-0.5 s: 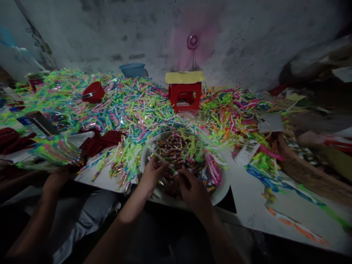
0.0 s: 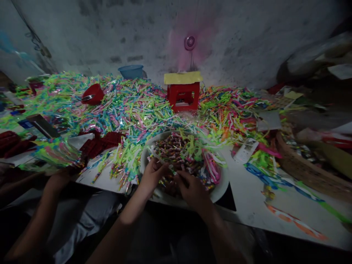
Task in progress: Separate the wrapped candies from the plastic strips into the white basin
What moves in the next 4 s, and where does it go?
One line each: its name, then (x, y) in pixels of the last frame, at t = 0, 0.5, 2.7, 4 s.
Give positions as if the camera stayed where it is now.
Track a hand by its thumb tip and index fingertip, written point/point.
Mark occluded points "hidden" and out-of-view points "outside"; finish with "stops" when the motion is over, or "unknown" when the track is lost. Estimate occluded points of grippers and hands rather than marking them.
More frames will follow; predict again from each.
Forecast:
pale green plastic strip: (161, 160) (159, 161) hidden (135, 137)
right hand: (176, 176)/(172, 174) (174, 178)/(174, 178) (175, 176)/(174, 177) (165, 187)/(171, 191)

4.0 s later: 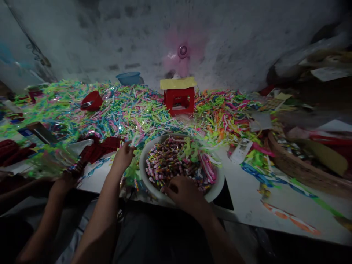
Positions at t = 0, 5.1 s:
left hand: (135, 147)/(134, 141) (108, 164)/(116, 164)
right hand: (163, 189)/(169, 193) (146, 199)/(143, 202)

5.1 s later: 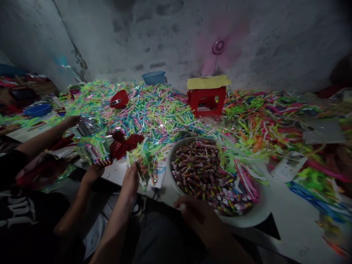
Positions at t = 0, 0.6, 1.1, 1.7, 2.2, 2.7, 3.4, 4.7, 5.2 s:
pale green plastic strip: hidden (195, 155) (190, 160) (191, 162) (157, 148) hidden hidden hidden hidden
pale green plastic strip: hidden hidden hidden hidden hidden hidden (204, 154) (190, 166) (191, 167)
left hand: (137, 160)/(142, 160) (213, 168)/(208, 161) (206, 165)/(198, 158) (206, 166)/(199, 159) (164, 151)/(160, 149) (197, 147)/(205, 142) (211, 166)/(206, 169) (199, 164)/(196, 160) (200, 166)/(197, 160)
right hand: (181, 204)/(175, 205) (207, 177)/(205, 175) (211, 180)/(210, 179) (208, 178)/(203, 175) (201, 186)/(204, 184) (205, 185)/(205, 186) (226, 177)/(222, 169) (219, 180)/(212, 177) (217, 181)/(211, 182)

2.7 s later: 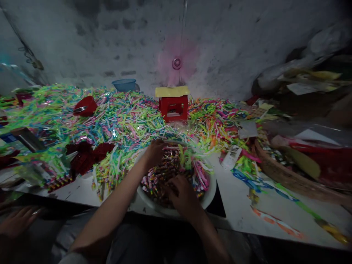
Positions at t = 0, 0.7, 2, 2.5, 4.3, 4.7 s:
pale green plastic strip: hidden (164, 158) (152, 172) (153, 172) hidden hidden
left hand: (162, 152)/(169, 147) (168, 168)/(167, 171) (159, 168)/(159, 164) (159, 170)/(160, 164) (152, 155)/(151, 152) (183, 161)/(180, 159)
right hand: (167, 187)/(167, 187) (180, 176)/(179, 170) (176, 180)/(172, 178) (174, 181)/(172, 183) (172, 189)/(174, 179) unknown

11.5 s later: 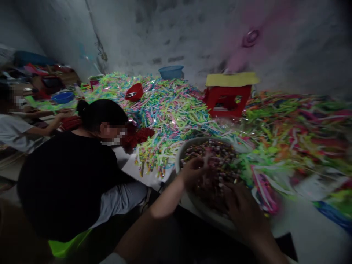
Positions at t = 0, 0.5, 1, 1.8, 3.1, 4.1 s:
pink plastic strip: (207, 158) (205, 163) (204, 165) (204, 167) (172, 137) hidden
brown wrapped candy stick: (223, 187) (224, 187) (220, 185) (220, 185) (168, 146) hidden
left hand: (213, 168)/(210, 164) (215, 165)/(208, 159) (216, 166)/(207, 156) (217, 167)/(210, 159) (175, 141)/(170, 135) unknown
right hand: (226, 188)/(221, 185) (224, 189)/(222, 187) (223, 189)/(219, 185) (222, 191)/(217, 184) (217, 189)/(214, 188) (218, 201)/(221, 198)

